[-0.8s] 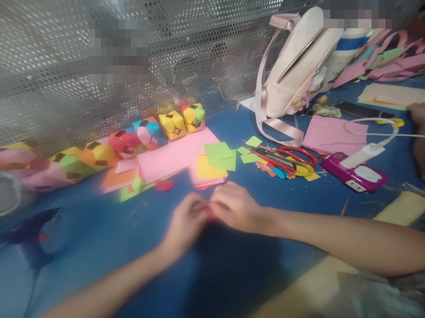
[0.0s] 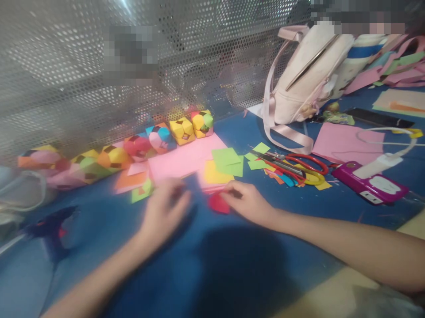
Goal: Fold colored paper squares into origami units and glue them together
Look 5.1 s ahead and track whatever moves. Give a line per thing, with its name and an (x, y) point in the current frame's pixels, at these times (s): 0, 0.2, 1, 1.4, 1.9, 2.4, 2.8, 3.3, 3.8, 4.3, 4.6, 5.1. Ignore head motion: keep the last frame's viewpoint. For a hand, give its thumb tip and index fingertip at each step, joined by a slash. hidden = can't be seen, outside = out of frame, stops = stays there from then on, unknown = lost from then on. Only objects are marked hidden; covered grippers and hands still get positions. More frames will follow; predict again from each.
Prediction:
red folded origami unit: (218, 203) (219, 202) (221, 201) (219, 209) (219, 203) (215, 213) (214, 212) (214, 212) (213, 211) (213, 210) (213, 212) (217, 219)
red folded origami unit: (174, 188) (174, 188) (197, 202) (211, 212) (211, 217) (211, 214) (210, 211) (206, 212) (206, 211) (207, 209) (209, 210) (214, 218)
left hand: (187, 193)/(188, 190) (167, 179)/(163, 178) (191, 197)/(190, 199) (208, 210)/(211, 207) (206, 207)/(204, 212) (207, 209)/(207, 209) (208, 209)/(210, 207) (208, 214)/(209, 211) (208, 213)/(209, 213) (208, 209)/(204, 211) (208, 212)/(207, 209) (214, 211)/(214, 216)
right hand: (222, 194)/(224, 199) (223, 194)/(227, 198) (224, 191)/(228, 196) (220, 199)/(222, 203) (224, 195)/(227, 199) (218, 207)/(224, 209) (219, 204)/(227, 212) (214, 212)/(220, 211) (215, 213)/(221, 215) (214, 213)/(218, 211) (217, 207)/(221, 213) (218, 205)/(222, 214)

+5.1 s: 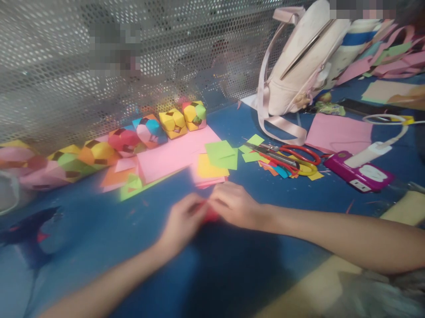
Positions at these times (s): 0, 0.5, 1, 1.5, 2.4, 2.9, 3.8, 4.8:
red folded origami unit: (211, 214) (211, 212) (209, 210) (209, 208) (206, 211) (203, 208) (203, 209) (206, 208)
red folded origami unit: (207, 214) (208, 212) (206, 208) (204, 207) (200, 209) (196, 206) (197, 206) (200, 205)
left hand: (208, 206)/(208, 211) (205, 203)/(209, 205) (204, 203)/(205, 203) (202, 204)/(205, 203) (203, 209)/(205, 208) (199, 207)/(201, 207) (200, 206)/(201, 207) (201, 208)/(207, 203)
right hand: (212, 200)/(216, 209) (213, 197)/(219, 209) (212, 199)/(216, 208) (214, 197)/(220, 206) (211, 205)/(219, 213) (209, 212)/(216, 211) (222, 173)/(227, 173) (219, 178)/(219, 169)

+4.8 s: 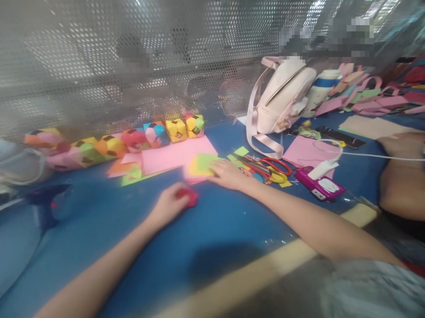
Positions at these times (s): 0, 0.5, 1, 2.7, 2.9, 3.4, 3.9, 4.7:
left hand: (186, 197)/(192, 195) (187, 198)/(193, 194) (187, 198)/(191, 196) (187, 200)/(189, 203) stops
right hand: (206, 177)/(208, 170) (221, 154)/(217, 158) (237, 151)/(232, 149) unknown

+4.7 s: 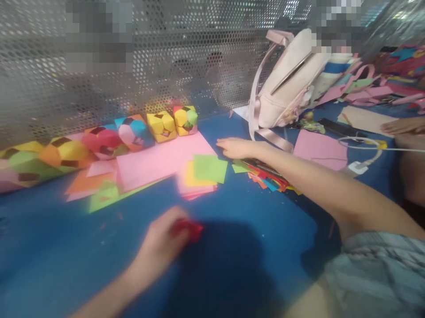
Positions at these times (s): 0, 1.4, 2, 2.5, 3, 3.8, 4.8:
red folded origami unit: (193, 231) (192, 231) (192, 231) (193, 229) (190, 222) hidden hidden
dark blue hot glue gun: outside outside outside outside outside outside (38, 221)
left hand: (186, 227)/(190, 230) (186, 225)/(189, 230) (184, 226)/(189, 229) (186, 227)/(189, 227) (186, 222)/(187, 219) unknown
right hand: (229, 152)/(218, 152) (231, 171)/(230, 160) (218, 183)/(219, 164) (201, 203)/(201, 202) (193, 214)/(205, 225) (92, 220)/(94, 221) (27, 246)/(33, 258)

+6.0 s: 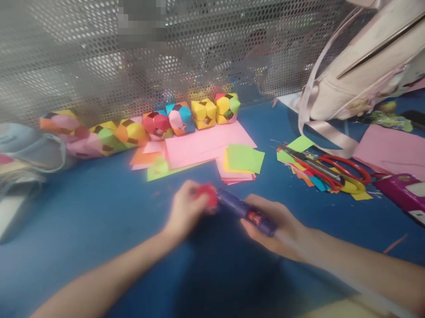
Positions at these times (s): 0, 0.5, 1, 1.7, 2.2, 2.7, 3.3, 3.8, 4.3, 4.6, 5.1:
red folded origami unit: (209, 197) (211, 202) (213, 203) (213, 202) (214, 204) (214, 204) (212, 199) (200, 193) (229, 242) (232, 236) (240, 251)
red folded origami unit: (203, 193) (205, 196) (208, 197) (209, 196) (210, 198) (210, 199) (206, 193) (194, 187) (221, 234) (225, 229) (236, 248)
dark blue hot glue gun: (247, 212) (239, 212) (240, 212) (241, 211) (242, 213) (243, 213) (255, 205) (247, 200) (232, 196) (237, 198) (237, 198)
left hand: (209, 196)/(204, 194) (213, 198)/(206, 196) (214, 193)/(208, 198) (214, 194)/(209, 198) (215, 195)/(209, 198) (215, 195)/(209, 199) (211, 193)/(206, 190) (199, 186)/(196, 186) (226, 231)/(223, 230) (232, 226)/(230, 230) (232, 235)/(232, 237)
right hand: (245, 226)/(243, 221) (241, 226)/(243, 225) (241, 225)/(241, 222) (245, 229)/(248, 225) (246, 229)/(246, 225) (247, 228)/(249, 227) (250, 215)/(255, 221) (245, 207)/(246, 212) (228, 207)/(226, 198) (269, 232)/(267, 233) (245, 239)/(246, 244)

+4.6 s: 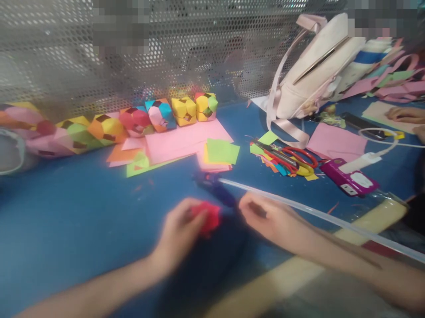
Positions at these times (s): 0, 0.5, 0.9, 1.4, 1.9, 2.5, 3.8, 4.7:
red folded origami unit: (209, 218) (215, 228) (215, 233) (219, 239) (218, 236) (215, 227) (217, 233) (198, 205)
red folded origami unit: (203, 213) (211, 226) (211, 232) (215, 239) (215, 234) (211, 223) (210, 228) (191, 200)
left hand: (208, 209)/(207, 214) (208, 216)/(209, 219) (207, 217)/(210, 224) (210, 224)/(213, 228) (210, 225)/(208, 229) (211, 226)/(206, 232) (212, 226)/(214, 226) (197, 198)/(193, 199)
right hand: (240, 210)/(238, 211) (219, 217)/(219, 221) (221, 219)/(216, 223) (221, 221)/(219, 219) (220, 221)/(220, 227) (222, 218)/(224, 228) (221, 217)/(219, 227) (217, 193)/(211, 183)

